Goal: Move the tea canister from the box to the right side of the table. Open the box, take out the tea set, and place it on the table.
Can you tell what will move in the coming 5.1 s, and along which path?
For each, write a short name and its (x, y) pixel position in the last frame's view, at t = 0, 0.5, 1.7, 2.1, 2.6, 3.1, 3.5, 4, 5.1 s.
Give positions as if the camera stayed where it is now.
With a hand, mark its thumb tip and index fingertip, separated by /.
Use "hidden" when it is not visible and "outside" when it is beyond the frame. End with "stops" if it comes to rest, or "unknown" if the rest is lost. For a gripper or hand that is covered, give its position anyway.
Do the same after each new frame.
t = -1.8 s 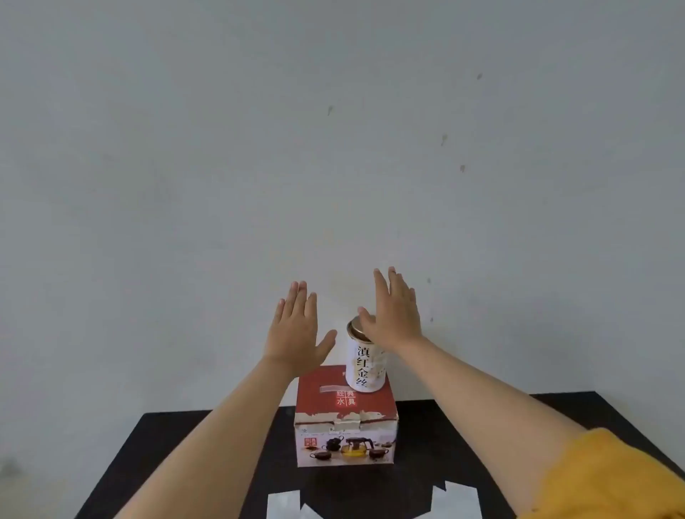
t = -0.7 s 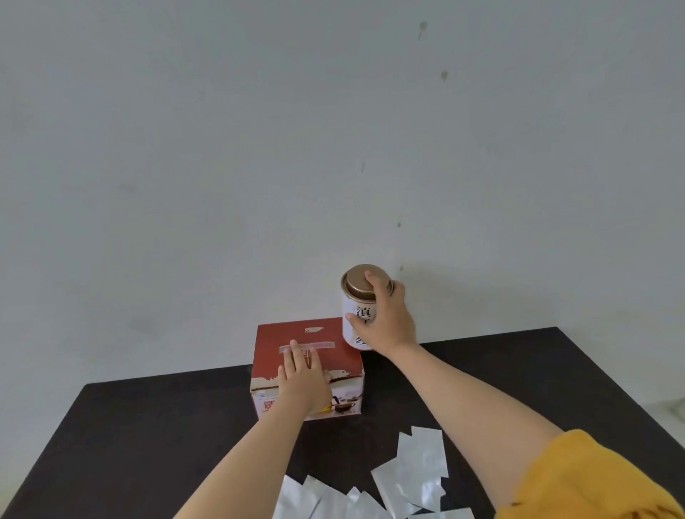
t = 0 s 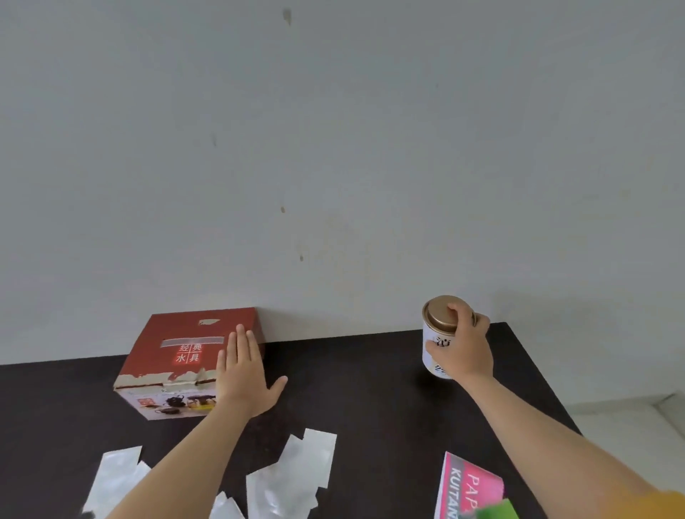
white tea canister with gold lid: (446, 336) (497, 324) (489, 324) stops
red cardboard tea set box: (189, 363) (189, 363) (189, 363) (194, 367) (194, 366) (196, 366) (177, 410) (148, 476) (180, 449)
left hand: (287, 369)/(249, 327) (291, 376)/(248, 329) (238, 367)/(223, 337) (174, 405)/(162, 350) (176, 378)/(164, 347) (182, 391)/(140, 366) (154, 445)/(110, 418) (83, 487)/(51, 464) (107, 432)/(118, 393)
right hand: (430, 346)/(450, 308) (482, 334)/(505, 304) (299, 364)/(321, 323) (193, 414)/(199, 373) (176, 417)/(194, 380) (205, 377)/(232, 352) (186, 443)/(217, 402) (158, 492)/(211, 436) (165, 442)/(126, 413)

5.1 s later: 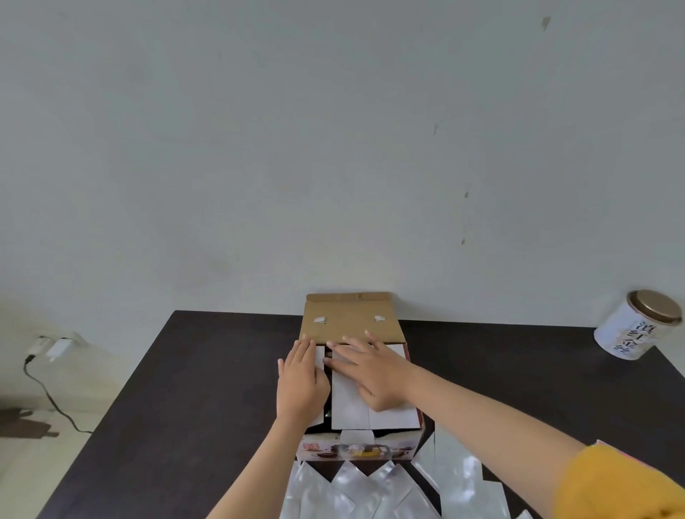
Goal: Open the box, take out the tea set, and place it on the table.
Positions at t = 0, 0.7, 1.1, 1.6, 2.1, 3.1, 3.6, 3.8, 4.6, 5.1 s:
stack of round bamboo coasters: hidden (384, 390) (384, 390) (384, 390) (384, 390) (381, 388) (400, 360) (448, 365) (552, 366) (547, 335)
left hand: (311, 367)/(312, 338) (315, 363)/(312, 336) (326, 361)/(314, 336) (326, 362)/(314, 338) (325, 364)/(331, 335) (333, 383)/(301, 353) (334, 383)/(316, 353) (380, 388)/(345, 363) (429, 396)/(349, 367) (427, 395)/(350, 365)
right hand: (359, 382)/(327, 353) (371, 326)/(390, 317) (378, 361)/(396, 323) (365, 390)/(389, 347) (361, 395)/(390, 354) (362, 411)/(387, 352) (376, 378)/(404, 325) (423, 383)/(445, 335) (525, 378)/(541, 359) (521, 344)/(540, 332)

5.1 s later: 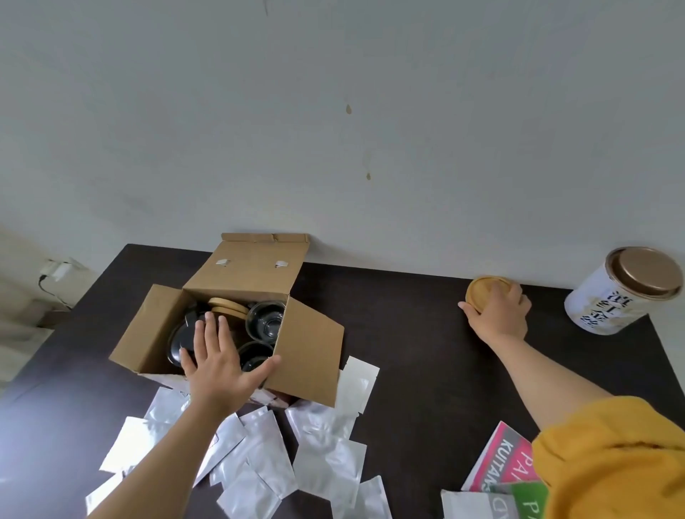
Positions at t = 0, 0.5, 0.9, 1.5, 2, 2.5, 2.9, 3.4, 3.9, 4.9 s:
small glass cup with black handle: (267, 322) (267, 322) (267, 322) (256, 312) (334, 315) (493, 355) (544, 346) (532, 300) (529, 292) (538, 293)
small glass cup with black handle: (255, 357) (255, 357) (255, 357) (255, 357) (255, 357) (255, 357) (255, 357) (255, 357) (255, 357) (249, 370)
left hand: (278, 354)/(222, 314) (278, 355)/(220, 315) (272, 368)/(217, 317) (260, 377)/(216, 318) (264, 378)/(217, 318) (267, 377)/(219, 318) (271, 376)/(221, 319) (273, 371)/(223, 317) (273, 372)/(223, 318) (245, 383)/(216, 316)
right hand: (462, 303)/(494, 290) (394, 342)/(419, 307) (252, 311)/(270, 292) (232, 326)/(266, 296) (309, 334)/(344, 294) (477, 377)/(506, 337) (527, 357)/(558, 333) (527, 312)/(534, 291) (531, 303)/(530, 278) (220, 371)/(247, 351)

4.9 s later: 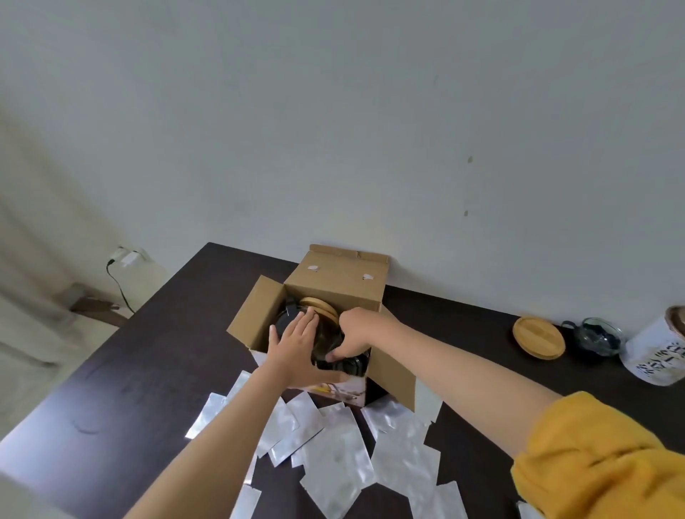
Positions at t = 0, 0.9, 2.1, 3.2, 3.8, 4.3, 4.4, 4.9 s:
small glass cup with black handle: (348, 361) (410, 327) (597, 369) (606, 372) stops
small glass cup with black handle: (357, 334) (357, 334) (357, 334) (357, 334) (348, 336) (348, 331) (350, 331) (368, 312)
left hand: (346, 371)/(317, 311) (363, 363)/(317, 312) (380, 361)/(319, 315) (374, 361)/(319, 312) (334, 364)/(321, 311) (334, 363)/(321, 310) (335, 363)/(321, 310) (344, 358)/(322, 309)
right hand: (326, 357)/(352, 343) (393, 332)/(409, 306) (576, 363)/(613, 361) (371, 317)/(378, 305) (341, 336)/(348, 333) (336, 332)/(346, 325) (336, 331)/(348, 321) (353, 311)/(380, 308)

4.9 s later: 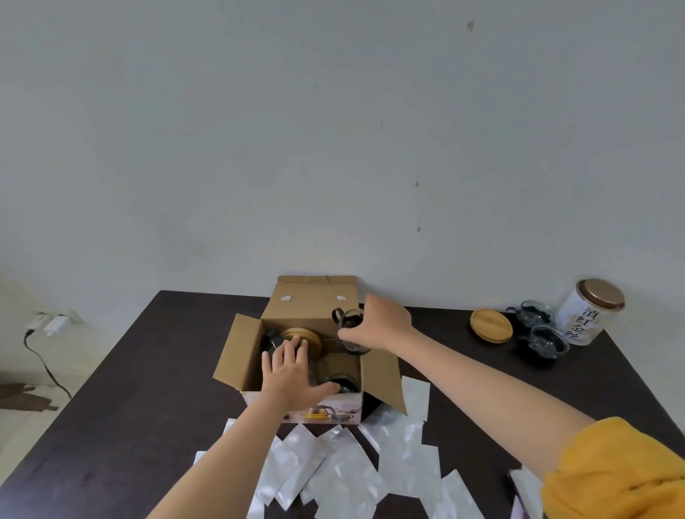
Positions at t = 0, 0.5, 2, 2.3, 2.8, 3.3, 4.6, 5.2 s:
small glass cup with black handle: (354, 330) (511, 377) (561, 374) stops
small glass cup with black handle: (341, 385) (341, 385) (341, 385) (341, 385) (336, 385) (336, 364) (601, 351) (588, 357)
left hand: (339, 378)/(305, 336) (370, 371)/(301, 337) (365, 372)/(302, 338) (328, 376)/(307, 336) (321, 406)/(306, 340) (322, 410)/(304, 340) (368, 366)/(299, 342) (363, 367)/(303, 341)
right hand: (341, 331)/(365, 323) (517, 397)/(515, 370) (420, 364)/(417, 324) (348, 352)/(348, 327) (322, 395)/(329, 387) (314, 380)/(327, 355) (576, 342)/(606, 329) (568, 357)/(590, 343)

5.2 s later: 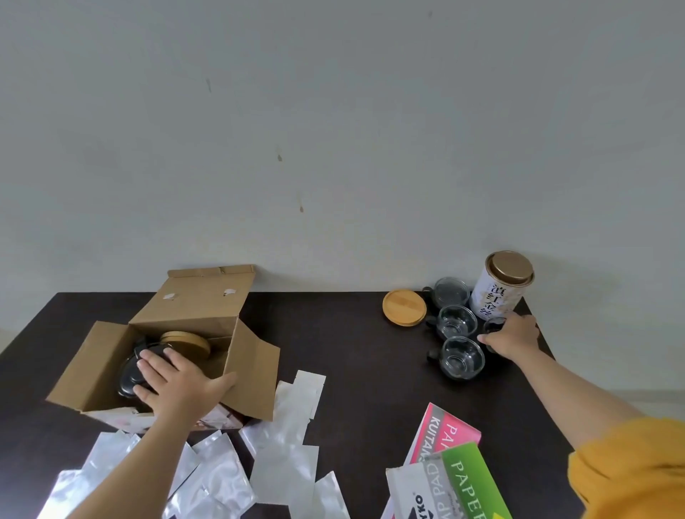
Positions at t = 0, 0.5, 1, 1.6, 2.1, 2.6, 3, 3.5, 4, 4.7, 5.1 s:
stack of round bamboo coasters: (186, 345) (186, 345) (186, 345) (178, 337) (177, 335) (173, 337) (165, 336) (159, 333) (297, 343) (321, 346) (287, 353)
left hand: (238, 370)/(166, 347) (240, 368)/(165, 347) (187, 372)/(162, 345) (143, 369)/(117, 335) (139, 370)/(119, 334) (138, 371)/(119, 335) (138, 370)/(117, 333) (133, 371)/(118, 334) (134, 370)/(121, 336) (137, 371)/(122, 338) (141, 376)/(123, 337)
right hand: (475, 338)/(502, 320) (449, 337)/(479, 319) (258, 324)/(277, 301) (165, 331)/(216, 337) (164, 330)/(214, 336) (164, 329)/(218, 336) (154, 326)/(192, 339) (151, 319)/(204, 326) (281, 333)/(337, 348) (304, 360)/(353, 356) (231, 314)/(263, 289)

